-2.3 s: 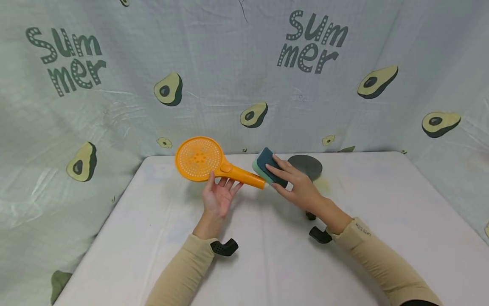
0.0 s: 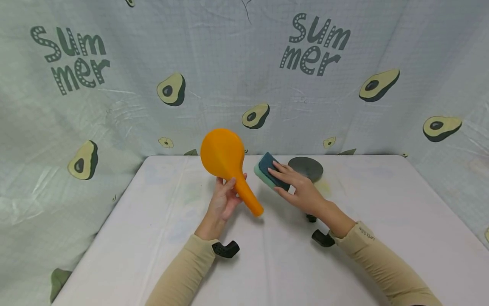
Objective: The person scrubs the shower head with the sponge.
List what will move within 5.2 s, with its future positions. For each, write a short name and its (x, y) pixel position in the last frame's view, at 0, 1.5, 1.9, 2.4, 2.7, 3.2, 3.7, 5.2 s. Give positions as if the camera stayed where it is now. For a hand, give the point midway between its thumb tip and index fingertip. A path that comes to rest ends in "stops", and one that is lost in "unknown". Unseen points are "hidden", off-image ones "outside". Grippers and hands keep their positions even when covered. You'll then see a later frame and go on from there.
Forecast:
blue-green sponge: (272, 172) (265, 178) (259, 178) (255, 177) (261, 179) (254, 178) (251, 180) (260, 174)
right hand: (269, 181) (265, 189) (258, 192) (253, 194) (259, 195) (254, 194) (252, 195) (261, 184)

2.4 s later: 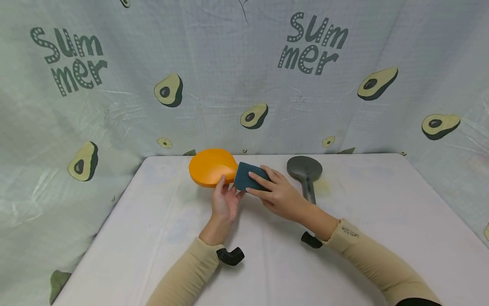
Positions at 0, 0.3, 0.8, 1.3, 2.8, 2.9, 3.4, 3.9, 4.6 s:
orange shower head: (227, 173) (222, 169) (223, 168) (224, 169) (227, 167) (226, 166) (231, 168) (217, 166) (228, 170)
blue-green sponge: (253, 178) (259, 179) (252, 178) (250, 180) (258, 174) (263, 175) (263, 175) (271, 176) (257, 179)
left hand: (222, 171) (217, 169) (217, 168) (219, 169) (222, 167) (220, 166) (227, 166) (210, 164) (223, 170)
right hand: (252, 195) (258, 195) (252, 195) (251, 196) (259, 185) (263, 183) (263, 176) (270, 189) (256, 193)

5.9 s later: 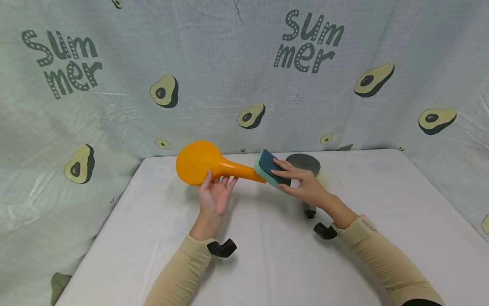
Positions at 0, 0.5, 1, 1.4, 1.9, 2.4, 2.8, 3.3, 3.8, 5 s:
orange shower head: (217, 167) (218, 168) (227, 170) (230, 171) (222, 168) (225, 168) (220, 169) (209, 169) (204, 170) (196, 172)
blue-green sponge: (272, 169) (260, 176) (256, 179) (257, 172) (263, 173) (265, 174) (274, 171) (277, 171) (286, 166) (312, 161)
left hand: (209, 166) (210, 168) (223, 171) (228, 172) (215, 168) (217, 166) (213, 167) (211, 171) (208, 172) (195, 175)
right hand: (273, 180) (262, 186) (257, 192) (254, 185) (261, 189) (265, 187) (273, 183) (276, 183) (284, 176) (308, 166)

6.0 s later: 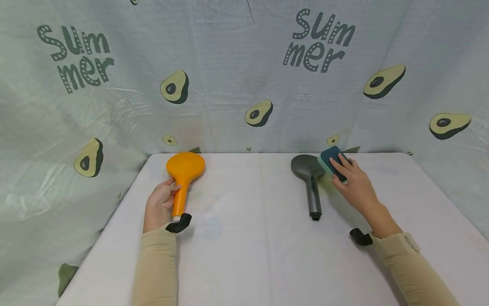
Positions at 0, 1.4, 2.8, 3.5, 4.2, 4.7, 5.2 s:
blue-green sponge: (335, 163) (349, 160) (353, 159) (351, 158) (347, 159) (332, 160) (320, 158)
dark gray shower head: (310, 178) (310, 178) (310, 178) (317, 176) (307, 175) (297, 173) (295, 170)
left hand: (174, 181) (165, 167) (297, 183) (300, 183) (298, 189) (285, 191) (279, 190)
right hand: (329, 168) (343, 163) (346, 161) (346, 161) (341, 160) (328, 162) (316, 162)

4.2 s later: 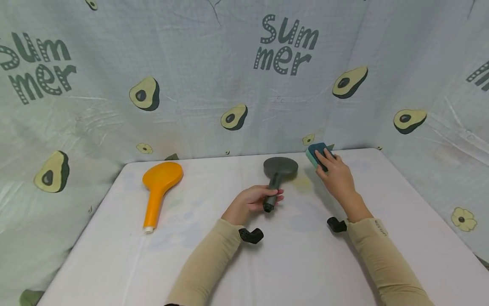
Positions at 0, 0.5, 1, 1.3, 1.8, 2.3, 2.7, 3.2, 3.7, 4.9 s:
blue-green sponge: (319, 157) (306, 159) (294, 158) (287, 155) (283, 151) (281, 152) (271, 155) (272, 152) (278, 155) (284, 151)
dark gray shower head: (277, 177) (267, 175) (264, 173) (262, 171) (258, 167) stops
left hand: (275, 190) (262, 192) (257, 191) (256, 190) (251, 186) stops
right hand: (315, 159) (302, 162) (291, 162) (283, 160) (277, 156) (275, 157) (268, 162) (268, 158) (273, 159) (279, 157)

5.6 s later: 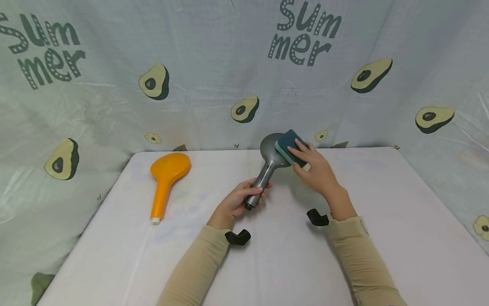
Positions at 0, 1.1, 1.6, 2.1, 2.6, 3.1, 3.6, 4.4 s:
blue-green sponge: (292, 148) (299, 146) (278, 153) (298, 145) (299, 144) (279, 152) (310, 144) (297, 143)
dark gray shower head: (270, 165) (273, 165) (270, 165) (273, 164) (273, 165) (273, 168) (280, 168) (285, 175)
left hand: (262, 184) (264, 185) (263, 183) (264, 185) (264, 186) (264, 186) (267, 190) (271, 194)
right hand: (288, 157) (293, 153) (277, 161) (293, 152) (293, 151) (275, 162) (304, 146) (291, 151)

